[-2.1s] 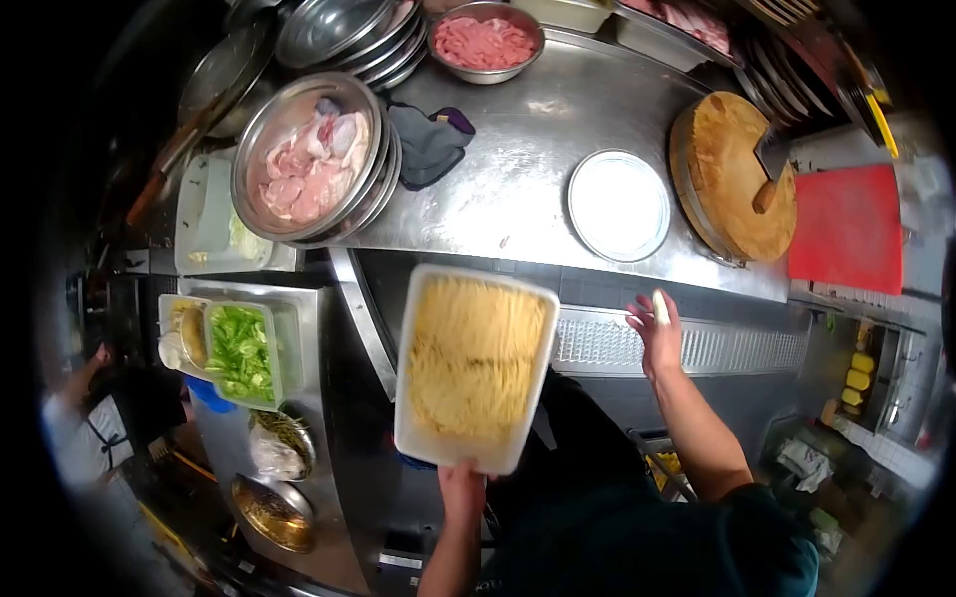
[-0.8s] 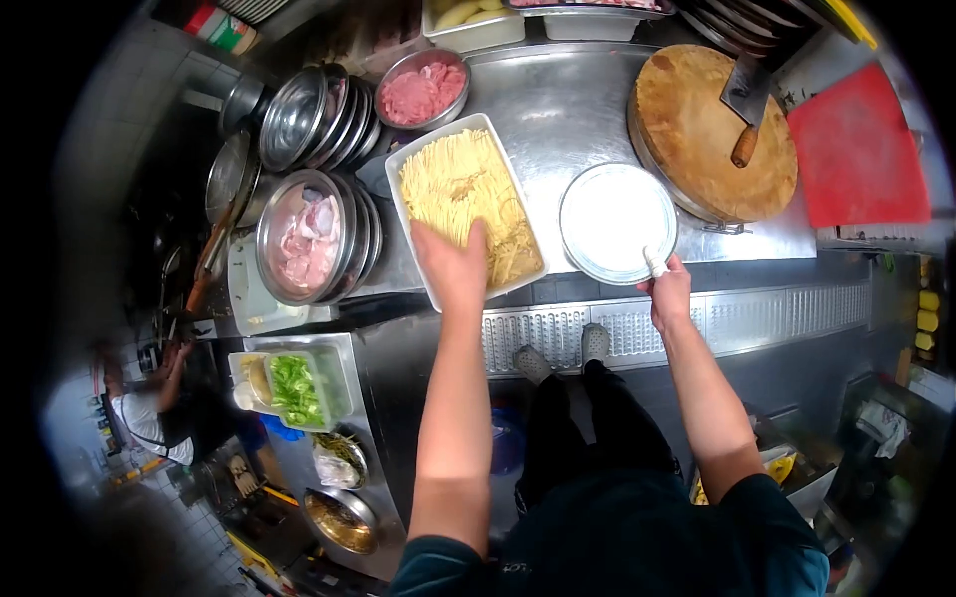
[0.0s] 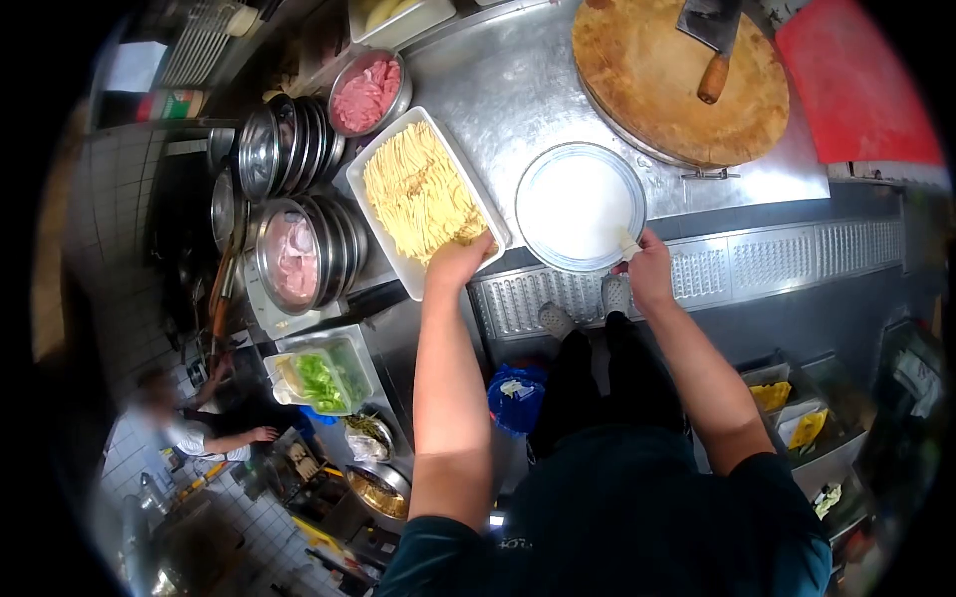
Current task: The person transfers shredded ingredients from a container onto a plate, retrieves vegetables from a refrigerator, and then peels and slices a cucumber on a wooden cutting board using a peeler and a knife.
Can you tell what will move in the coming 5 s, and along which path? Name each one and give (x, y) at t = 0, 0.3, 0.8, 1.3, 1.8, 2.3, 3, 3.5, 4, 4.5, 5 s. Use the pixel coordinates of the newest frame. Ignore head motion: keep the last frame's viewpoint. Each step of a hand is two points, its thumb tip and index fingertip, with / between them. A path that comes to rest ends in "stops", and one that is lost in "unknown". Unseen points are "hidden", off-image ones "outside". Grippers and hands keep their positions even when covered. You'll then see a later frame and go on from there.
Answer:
round white plate: (580, 207) (571, 206) (581, 196) (574, 195) (576, 187) (575, 182) (502, 191) (541, 182) (523, 186) (520, 190) (496, 198)
handful of yellow shreds: hidden hidden hidden hidden (400, 198) (393, 223) (514, 180) (537, 179) (517, 184) (513, 187) (489, 196)
left hand: (488, 241)/(476, 253) (484, 247)/(467, 249) (458, 246)/(455, 253) (457, 190)/(389, 202) (413, 211)/(390, 209) (389, 215)/(377, 196) (533, 207)/(480, 142) (419, 212)/(403, 220) (404, 215)/(401, 226) (398, 220)/(396, 221) (396, 211)/(403, 206)
right hand: (618, 230)/(612, 229) (608, 229)/(602, 229) (617, 222)/(611, 218) (613, 221)/(607, 217) (616, 213)/(610, 209) (615, 211)/(610, 207) (548, 211)/(541, 205) (587, 204)/(578, 202) (569, 206)/(561, 206) (565, 208)/(557, 208) (541, 216)/(534, 214)

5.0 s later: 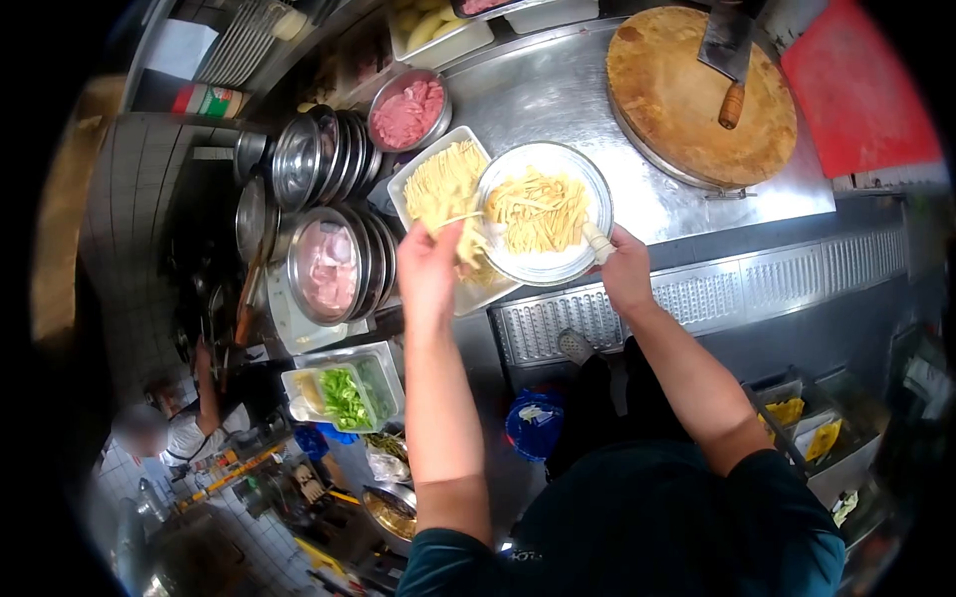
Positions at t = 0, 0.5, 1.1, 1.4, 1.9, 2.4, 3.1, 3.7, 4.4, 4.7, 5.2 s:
white rectangular container of yellow shreds: (447, 201) (447, 201) (447, 201) (447, 201) (447, 201) (447, 201) (447, 201) (447, 201) (447, 201) (429, 248) (452, 267)
round white plate: (542, 213) (500, 244) (527, 241) (560, 227) (570, 219) (551, 224) (449, 330) (364, 464) (355, 437) (341, 446) (342, 449)
handful of yellow shreds: (538, 210) (512, 234) (543, 234) (566, 228) (574, 220) (555, 225) (452, 330) (363, 462) (355, 437) (341, 447) (343, 449)
handful of yellow shreds: (457, 233) (490, 249) (524, 248) hidden hidden hidden hidden hidden hidden hidden hidden
left hand: (457, 217)/(462, 213) (523, 265)/(461, 213) (536, 268)/(497, 218) (460, 246)/(449, 249) (460, 233)/(457, 240) (441, 251)/(440, 253) (397, 407)/(397, 388) (369, 509)/(363, 503) (351, 452)/(349, 447) (329, 465)/(335, 456) (427, 382)/(436, 372)
right hand: (587, 230)/(579, 228) (541, 264)/(533, 260) (564, 270)/(556, 261) (599, 255)/(591, 246) (610, 243)/(601, 240) (588, 248)/(579, 245) (460, 351)/(456, 340) (381, 465)/(381, 443) (536, 345)/(556, 337) (515, 267)/(532, 278) (547, 281)/(534, 283)

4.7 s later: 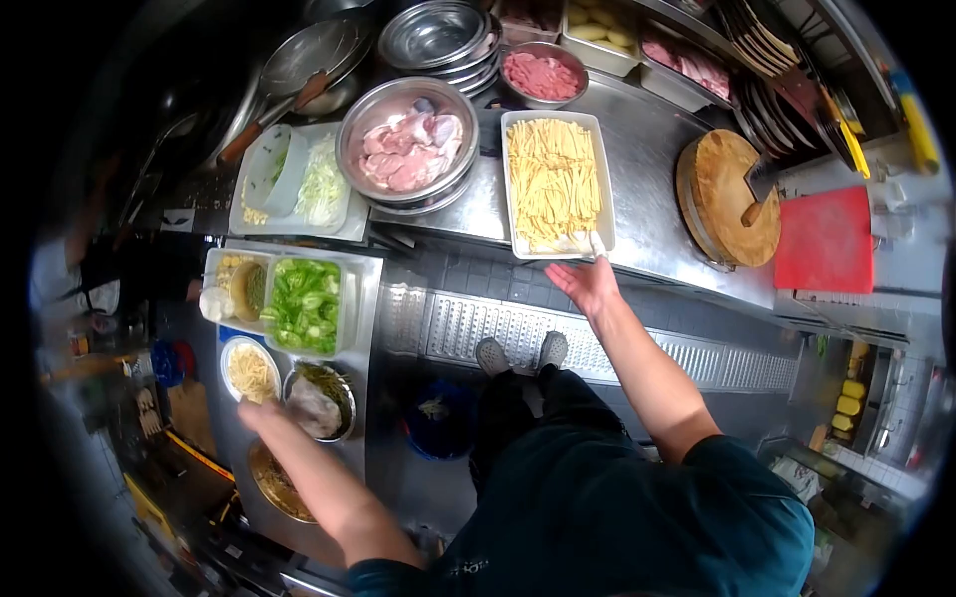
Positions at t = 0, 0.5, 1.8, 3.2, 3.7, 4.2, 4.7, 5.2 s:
white rectangular container of yellow shreds: (556, 184) (568, 211) (480, 265) hidden hidden hidden hidden hidden
stainless steel cabinet door: (433, 242) (433, 242) (405, 290) (446, 253) (446, 253) hidden hidden hidden
left hand: (242, 389)/(248, 381) (426, 320)/(431, 314) (430, 328)/(398, 321) (544, 401)/(515, 384) (522, 360)/(507, 357) (533, 311)/(543, 321) (529, 293)/(541, 307) (527, 296)/(534, 310)
right hand: (590, 241)/(576, 260) (601, 266)/(587, 263) (507, 287)/(502, 287) (653, 404)/(644, 412) (677, 371)/(659, 382) (686, 353)/(660, 361) (696, 354)/(666, 359) (686, 366)/(664, 370)

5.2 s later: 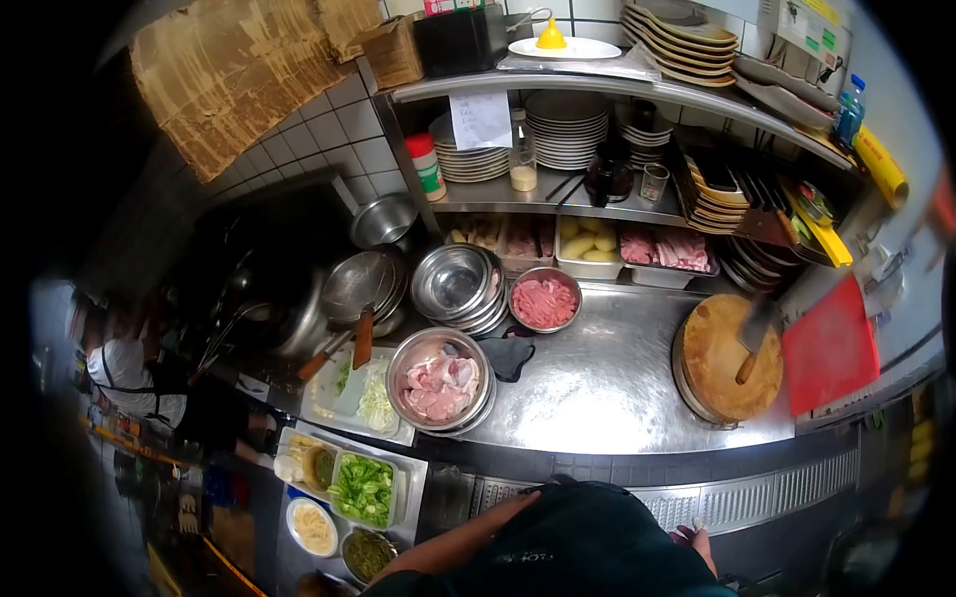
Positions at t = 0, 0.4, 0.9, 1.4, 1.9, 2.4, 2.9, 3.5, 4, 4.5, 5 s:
empty stainless steel bowl: (450, 281) (450, 281) (450, 281) (450, 281) (450, 281) (450, 281) (445, 278) (440, 274) (448, 255) (602, 368) (586, 349)
left hand: (538, 491)/(548, 500) (538, 493)/(541, 499) (536, 496)/(532, 499) (531, 496)/(528, 500) (499, 365)/(490, 350) (486, 286)/(486, 297) unknown
right hand: (698, 522)/(679, 529) (722, 481)/(696, 479) unknown

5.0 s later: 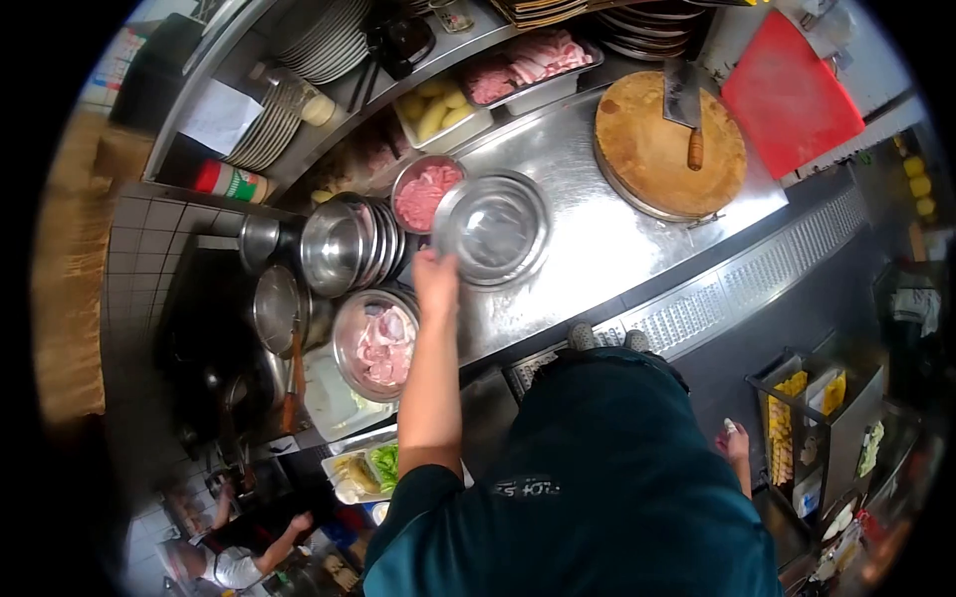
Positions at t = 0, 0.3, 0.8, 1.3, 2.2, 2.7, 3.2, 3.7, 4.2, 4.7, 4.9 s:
empty stainless steel bowl: (490, 227) (317, 240) (365, 244) hidden hidden hidden hidden hidden hidden hidden hidden
grey refrigerator door: hidden hidden hidden (807, 143) (807, 143) (835, 148) (811, 142) (856, 175) (894, 247) (891, 235) (893, 231)
clear plastic container of vegetables: hidden hidden hidden hidden hidden hidden hidden hidden (835, 134) (807, 123) (807, 120)
left hand: (451, 257)/(437, 253) (310, 283)/(303, 289) (466, 228)/(423, 216) (684, 323)/(681, 302) (812, 229)/(809, 218) (862, 162)/(860, 156) (852, 170)/(846, 158) (911, 262)/(910, 263) (843, 180)/(837, 183) (796, 125)/(792, 126) (795, 127)/(792, 130)
right hand: (726, 419)/(726, 421) (722, 421)/(721, 424) (730, 407)/(732, 409) (740, 438)/(744, 443) (840, 399)/(852, 412) (854, 394)/(851, 402) (910, 330)/(911, 322) (918, 219)/(915, 217) stops

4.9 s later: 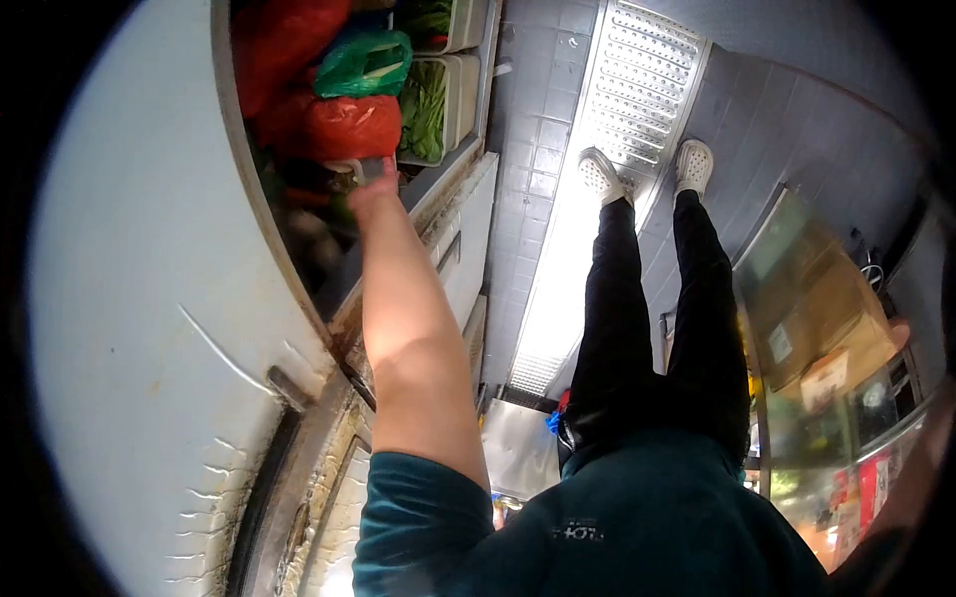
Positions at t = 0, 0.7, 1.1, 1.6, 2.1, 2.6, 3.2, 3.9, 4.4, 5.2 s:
grey refrigerator door: (822, 37) (799, 24) outside outside outside (454, 3) stops
clear plastic container of vegetables: (338, 182) (348, 183) (358, 184) (527, 327) (520, 532) (467, 523) (424, 491) (420, 493) hidden hidden
left hand: (359, 190)/(369, 175) (321, 168)/(322, 145) (394, 178)/(389, 146) (598, 332)/(593, 292) (580, 502)/(577, 484) (504, 495)/(503, 490) (457, 470)/(454, 459) (421, 469)/(420, 452) (585, 374)/(565, 346) outside

